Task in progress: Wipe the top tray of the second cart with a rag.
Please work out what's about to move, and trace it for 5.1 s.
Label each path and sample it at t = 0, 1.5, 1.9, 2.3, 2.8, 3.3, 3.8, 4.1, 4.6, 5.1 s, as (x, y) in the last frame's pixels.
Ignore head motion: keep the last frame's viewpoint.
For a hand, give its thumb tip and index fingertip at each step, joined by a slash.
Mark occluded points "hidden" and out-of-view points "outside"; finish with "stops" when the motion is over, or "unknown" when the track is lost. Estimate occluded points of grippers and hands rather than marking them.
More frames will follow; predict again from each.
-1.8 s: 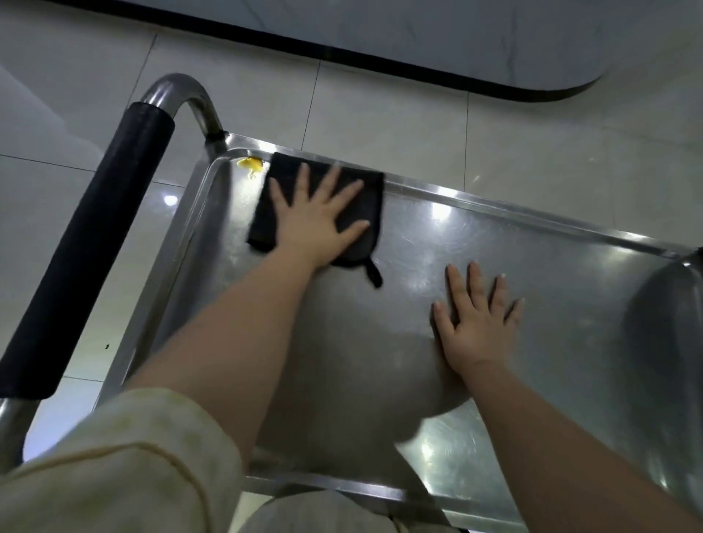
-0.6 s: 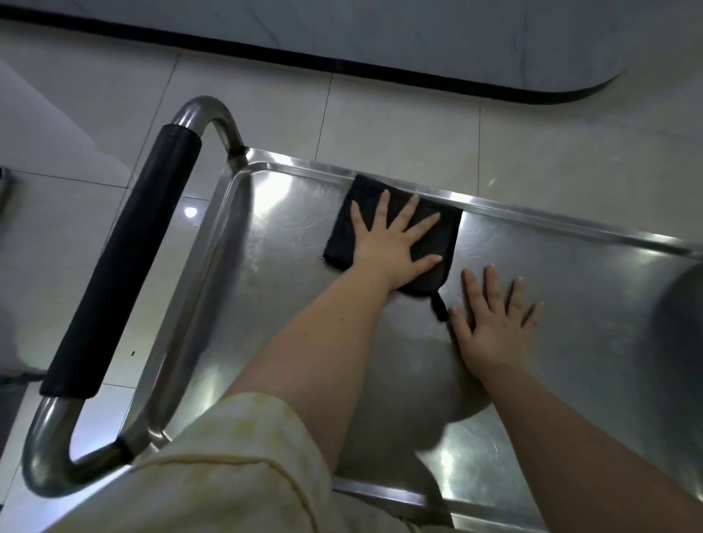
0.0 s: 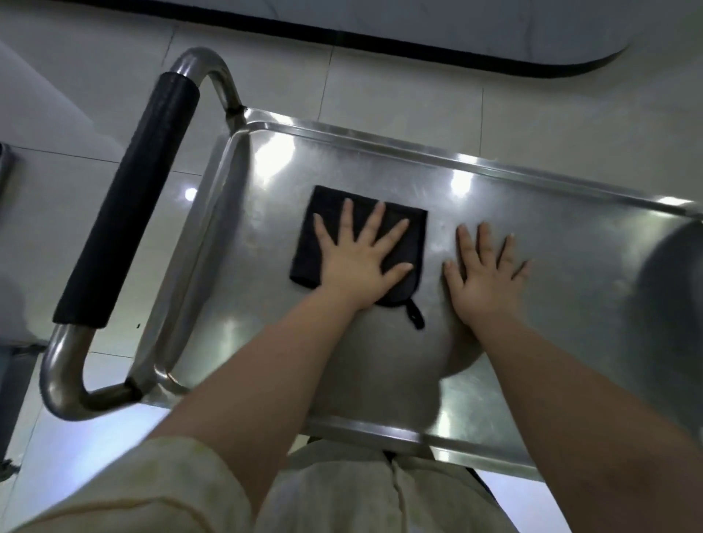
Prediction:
black rag with a hanging loop: (359, 246) (327, 284) (285, 280) (258, 296) (241, 344) (382, 363) (228, 367) (380, 387) (227, 362) (397, 389)
left hand: (408, 262)/(400, 219) (381, 296)/(364, 248) (334, 294)/(321, 244) (314, 301)/(296, 253) (292, 353)/(275, 299) (434, 395)/(420, 332) (286, 378)/(261, 319) (435, 419)/(417, 354) (282, 374)/(262, 317) (452, 422)/(437, 356)
right hand: (449, 261)/(464, 229) (453, 325)/(463, 279) (453, 321)/(463, 278) (447, 355)/(461, 317) (447, 352)/(462, 312) (452, 351)/(462, 313) (449, 347)/(463, 310) (451, 348)/(462, 311) (447, 348)/(460, 311) (520, 310)/(533, 276)

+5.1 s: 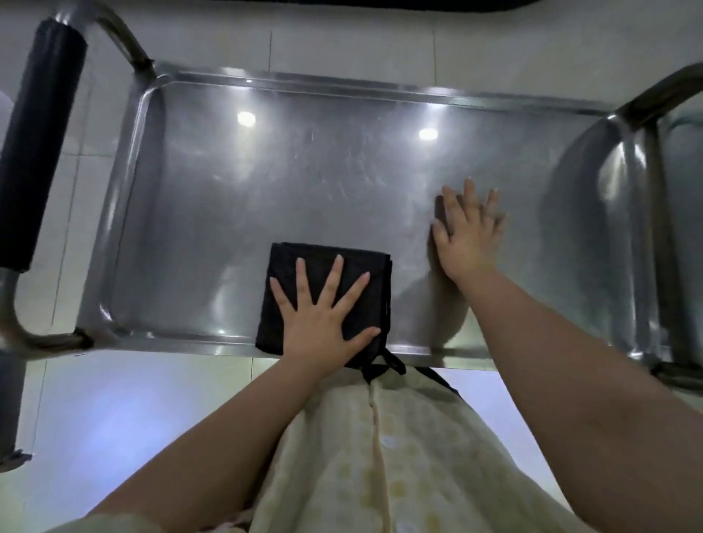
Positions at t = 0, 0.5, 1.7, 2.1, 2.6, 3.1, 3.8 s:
black rag with a hanging loop: (325, 303) (374, 217) (410, 129) (430, 272) (436, 306) (516, 315) (531, 314)
left hand: (376, 325)/(360, 271) (423, 236)/(404, 187) (465, 139)/(440, 99) (479, 305)/(466, 250) (382, 224)/(365, 193) (423, 219)/(420, 184) (422, 221)/(420, 185)
right hand: (438, 223)/(449, 190) (437, 180)/(444, 151) (505, 246)/(512, 217) (505, 244)/(511, 216) (395, 300)/(396, 257) (472, 323)/(468, 282) (487, 323)/(482, 283)

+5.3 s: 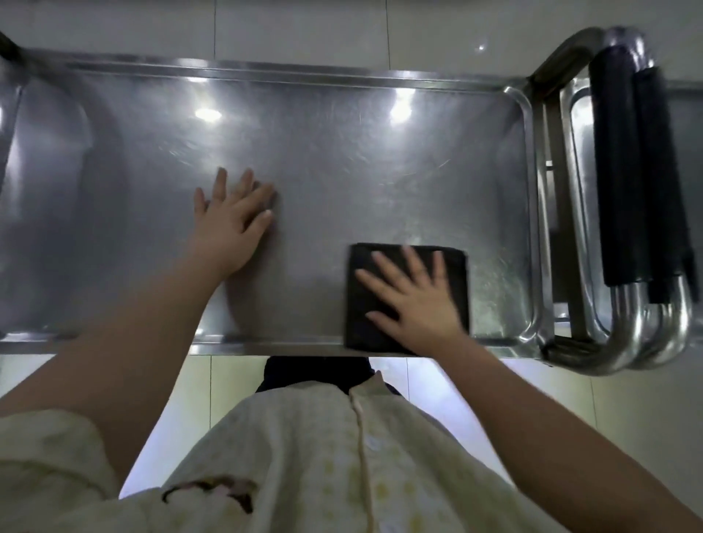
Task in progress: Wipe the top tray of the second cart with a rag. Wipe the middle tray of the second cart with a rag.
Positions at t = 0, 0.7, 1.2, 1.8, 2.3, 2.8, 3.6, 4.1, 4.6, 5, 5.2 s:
black rag with a hanging loop: (406, 298) (317, 303) (60, 303) outside (3, 275) (23, 267) (307, 459) (337, 379) (362, 288) (416, 291) (394, 291)
left hand: (266, 211)/(267, 184) (112, 265)/(108, 230) (5, 277)/(7, 242) (55, 290)/(31, 240) outside outside (243, 450)/(252, 434) (307, 359)/(317, 350) (304, 256)/(302, 236) (316, 260)/(313, 237) (312, 260)/(309, 237)
right hand: (370, 311)/(364, 270) (280, 317)/(274, 275) (58, 285)/(67, 245) (204, 262)/(218, 229) (24, 254)/(32, 212) (44, 225)/(42, 214) (364, 450)/(355, 441) (365, 370)/(364, 361) (343, 291)/(352, 266) (398, 290)/(412, 271) (376, 291)/(388, 269)

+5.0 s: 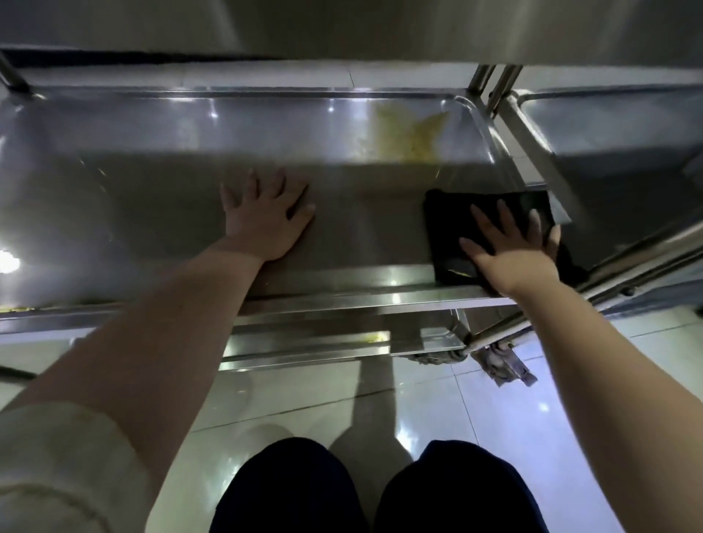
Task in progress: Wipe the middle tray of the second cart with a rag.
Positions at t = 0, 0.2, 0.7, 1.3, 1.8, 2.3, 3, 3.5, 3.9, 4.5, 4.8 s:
black rag with a hanging loop: (492, 238) (457, 239) (451, 213) (483, 229) (369, 243) (352, 146) (345, 158) (460, 147) (393, 155) (409, 205) (461, 212)
left hand: (313, 206)/(304, 177) (306, 205)/(297, 176) (307, 194)/(293, 168) (317, 197)/(307, 173) (295, 185)/(293, 161) (290, 182)/(284, 152) (287, 190)/(278, 158) (292, 189)/(286, 158) (290, 190)/(282, 157) (290, 194)/(286, 165) (296, 192)/(289, 163)
right hand: (462, 242)/(474, 212) (426, 245)/(436, 209) (421, 217)/(430, 183) (445, 233)/(461, 199) (331, 255)/(334, 211) (315, 150)/(327, 122) (311, 161)/(322, 131) (427, 143)/(446, 124) (367, 156)/(374, 126) (384, 205)/(389, 169) (427, 210)/(439, 178)

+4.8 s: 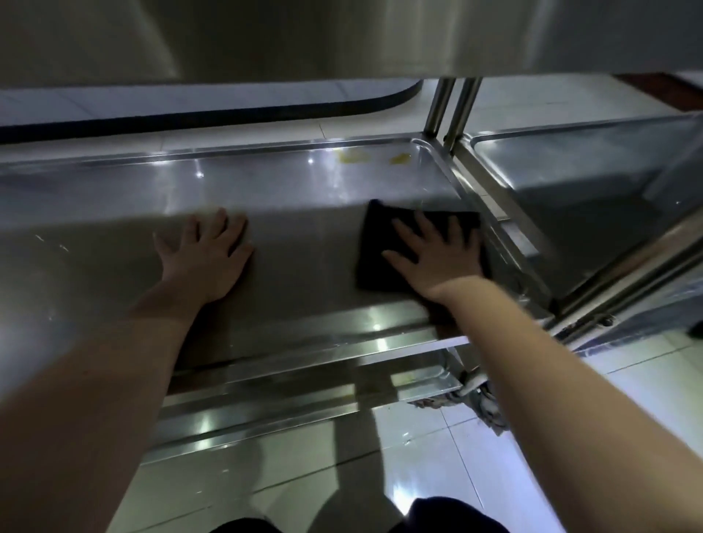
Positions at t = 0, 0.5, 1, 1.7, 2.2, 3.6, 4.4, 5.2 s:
black rag with a hanging loop: (422, 251) (474, 271) (412, 281) (307, 301) (93, 277) (165, 308) (176, 260) (59, 294)
left hand: (249, 242)/(242, 213) (252, 242)/(244, 214) (251, 241)/(243, 213) (295, 265)/(291, 231) (154, 259)/(133, 227) (222, 303)/(214, 252) (228, 254)/(214, 215) (120, 278)/(104, 236)
right hand: (385, 250)/(397, 218) (447, 278)/(448, 243) (388, 293)/(390, 249) (344, 254)/(347, 232) (303, 287)/(311, 249) (262, 245)/(269, 212) (260, 243)/(270, 211) (165, 244)/(170, 216)

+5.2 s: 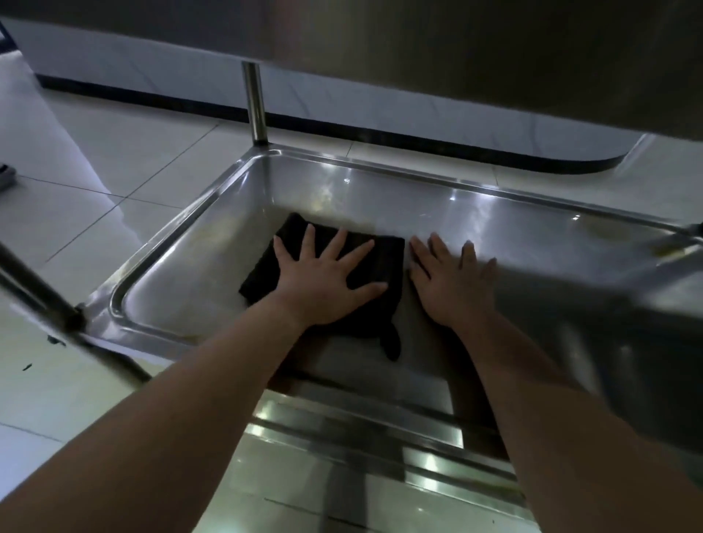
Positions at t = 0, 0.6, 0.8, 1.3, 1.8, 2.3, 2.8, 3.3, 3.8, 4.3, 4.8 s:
black rag with a hanging loop: (325, 275) (300, 288) (267, 330) (336, 210) (312, 329) (448, 365) (266, 313) (242, 324) (195, 287) (278, 212) (222, 290)
left hand: (383, 283)/(369, 236) (352, 306)/(351, 252) (323, 356)/(321, 286) (388, 219)/(369, 187) (374, 358)/(367, 288) (535, 405)/(500, 326) (330, 333)/(320, 271) (301, 342)/(294, 282) (255, 295)/(254, 244) (324, 218)/(313, 189) (279, 304)/(278, 249)
right hand: (411, 261)/(417, 234) (411, 257)/(416, 231) (408, 260)/(416, 232) (410, 258)/(417, 232) (416, 270)/(419, 247) (531, 346)/(526, 310) (504, 335)/(513, 303) (355, 283)/(363, 252) (344, 292)/(354, 259) stops

